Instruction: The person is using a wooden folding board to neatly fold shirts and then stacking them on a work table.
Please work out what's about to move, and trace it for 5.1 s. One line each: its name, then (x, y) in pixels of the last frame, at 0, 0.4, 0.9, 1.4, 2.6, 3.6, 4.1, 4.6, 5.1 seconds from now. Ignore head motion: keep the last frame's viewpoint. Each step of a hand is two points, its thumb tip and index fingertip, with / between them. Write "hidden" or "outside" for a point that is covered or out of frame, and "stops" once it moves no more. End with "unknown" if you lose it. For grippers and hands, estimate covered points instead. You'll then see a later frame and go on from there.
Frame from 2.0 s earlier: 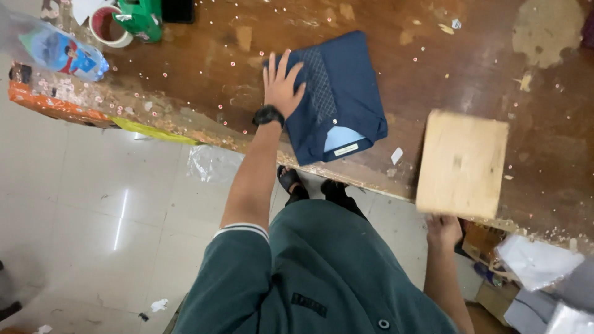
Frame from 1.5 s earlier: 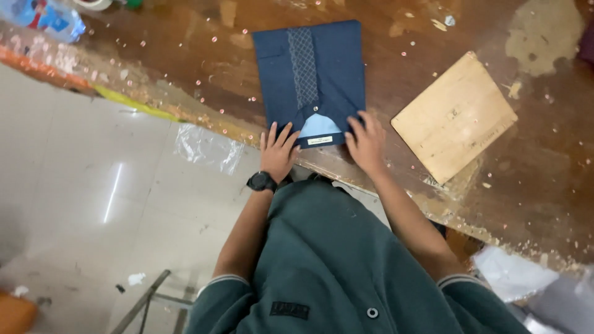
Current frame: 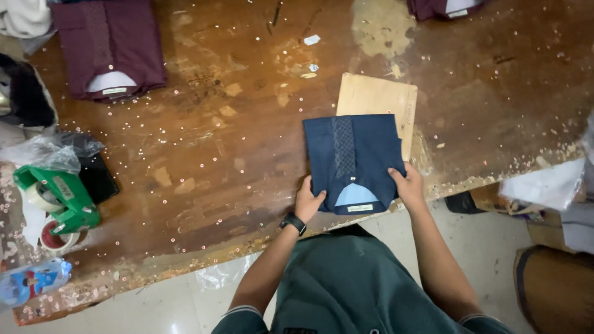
navy shirt with patterned placket: (355, 162) (393, 149) (488, 86) (521, 72) outside outside hidden hidden hidden
left hand: (326, 190)/(312, 175) (363, 179)/(349, 164) (447, 126)/(431, 114) (478, 102)/(458, 96) outside (447, 125)/(443, 105) (416, 231)/(403, 217) outside outside
right hand: (390, 168)/(392, 168) (424, 162)/(426, 163) (504, 102)/(504, 104) (532, 97)/(518, 86) outside (462, 103)/(456, 88) (409, 161)/(397, 156) outside/(364, 330) outside

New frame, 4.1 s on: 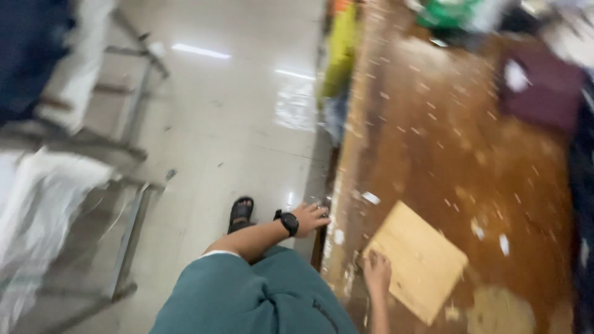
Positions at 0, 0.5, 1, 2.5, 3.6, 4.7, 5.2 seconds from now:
navy shirt with patterned placket: (28, 56) (28, 56) (28, 56) outside (242, 20) (391, 265) (390, 202)
left hand: (312, 226)/(330, 220) (213, 150)/(217, 139) (112, 108)/(110, 106) outside outside (371, 116)/(363, 118) (411, 86)/(422, 79)
right hand: (367, 258)/(373, 251) (245, 148)/(251, 141) (191, 91)/(192, 88) outside (263, 6)/(268, 0) (557, 276)/(573, 286) (443, 154)/(461, 155)

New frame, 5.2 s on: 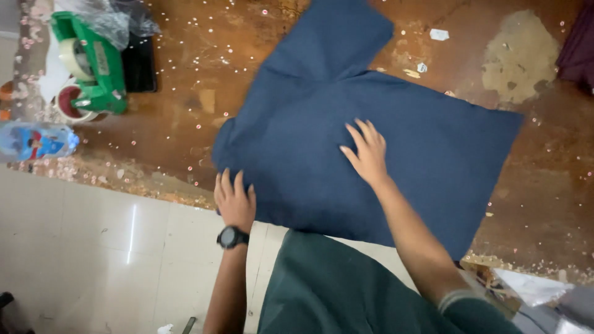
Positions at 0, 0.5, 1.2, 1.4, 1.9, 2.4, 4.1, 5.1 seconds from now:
wooden folding board: (429, 116) (429, 116) (429, 116) (429, 116) (429, 116) (469, 146) (543, 95) (267, 137)
navy shirt with patterned placket: (362, 153) (365, 133) (369, 133) (371, 134) (382, 147) (393, 151) (360, 164) (360, 164)
left hand: (251, 186)/(241, 172) (303, 100)/(300, 80) (284, 121)/(273, 105) (285, 123)/(274, 107) (387, 183)/(389, 162) (436, 197)/(439, 174) (337, 212)/(329, 199) (202, 160)/(196, 146)
right hand: (343, 147)/(347, 125) (424, 148)/(442, 134) (409, 169)/(424, 150) (494, 188)/(514, 189) (471, 175)/(485, 163) (488, 176)/(494, 175) outside (295, 195)/(302, 186)

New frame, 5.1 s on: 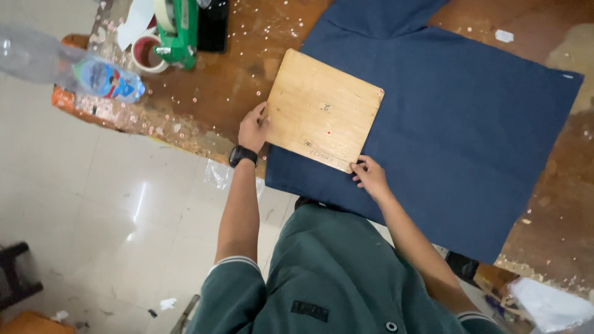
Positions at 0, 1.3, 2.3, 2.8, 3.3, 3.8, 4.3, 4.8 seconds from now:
wooden folding board: (323, 109) (281, 98) stops
navy shirt with patterned placket: (422, 139) (430, 161) (449, 118) (455, 120) (472, 121) (466, 86) (455, 83) (448, 130)
left hand: (269, 117)/(265, 102) (294, 207)/(291, 198) (366, 156)/(375, 140) (386, 133)/(390, 118) (449, 106)/(455, 106) (415, 54)/(425, 37) outside (338, 105)/(330, 113)
right hand: (352, 164)/(357, 157) (456, 249)/(444, 238) (428, 193)/(442, 180) (445, 179)/(457, 165) (537, 169)/(547, 161) (523, 96)/(533, 88) (556, 83)/(564, 74) (549, 181)/(552, 170)

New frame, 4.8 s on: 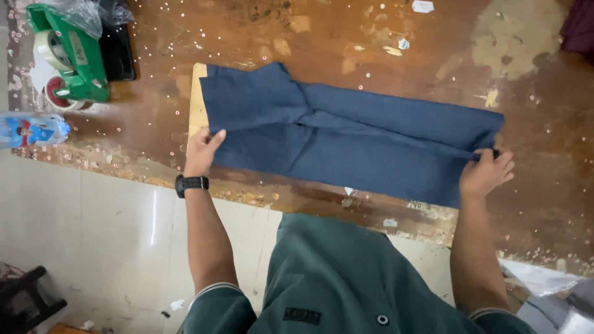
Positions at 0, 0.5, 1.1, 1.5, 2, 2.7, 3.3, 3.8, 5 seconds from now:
navy shirt with patterned placket: (348, 135) (340, 147) (332, 150) (332, 147) (356, 149) (368, 156) (352, 164) (358, 158) (367, 186)
left hand: (223, 130)/(217, 139) (215, 134)/(214, 133) (225, 151)/(208, 134) (306, 149)/(310, 131) (343, 153)/(340, 137) (464, 200)/(475, 184) (462, 223)/(474, 200) (475, 217)/(478, 199) (426, 237)/(419, 218)
right hand: (477, 167)/(476, 156) (379, 138)/(378, 126) (296, 154)/(298, 150) (325, 131)/(328, 118) (494, 156)/(511, 146) (483, 171)/(491, 153) (484, 150)/(492, 134) (490, 136)/(494, 126) (461, 192)/(445, 186)

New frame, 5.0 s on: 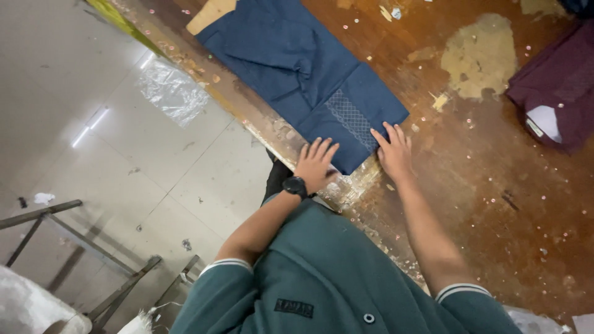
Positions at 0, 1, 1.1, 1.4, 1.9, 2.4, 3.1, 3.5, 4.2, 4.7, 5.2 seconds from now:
wooden folding board: (212, 13) (212, 13) (212, 13) outside (236, 21) (284, 87) (212, 88) stops
navy shirt with patterned placket: (306, 83) (234, 4) (230, 0) (240, 15) outside (240, 35) (230, 20) (225, 13) (221, 15) stops
left hand: (333, 171)/(335, 142) (194, 21)/(207, 25) (195, 23)/(203, 29) (195, 30)/(193, 36) (166, 38)/(164, 28) (202, 81)/(195, 75) (233, 53)/(230, 45) (206, 25)/(208, 26) (226, 32)/(228, 39) (218, 32)/(222, 33) (219, 27)/(222, 31)
right hand: (382, 148)/(372, 131) outside outside outside outside (298, 58)/(302, 52) (244, 54)/(245, 40) (242, 44)/(245, 40) (226, 42)/(221, 36) (228, 42)/(232, 31) (230, 40)/(230, 25)

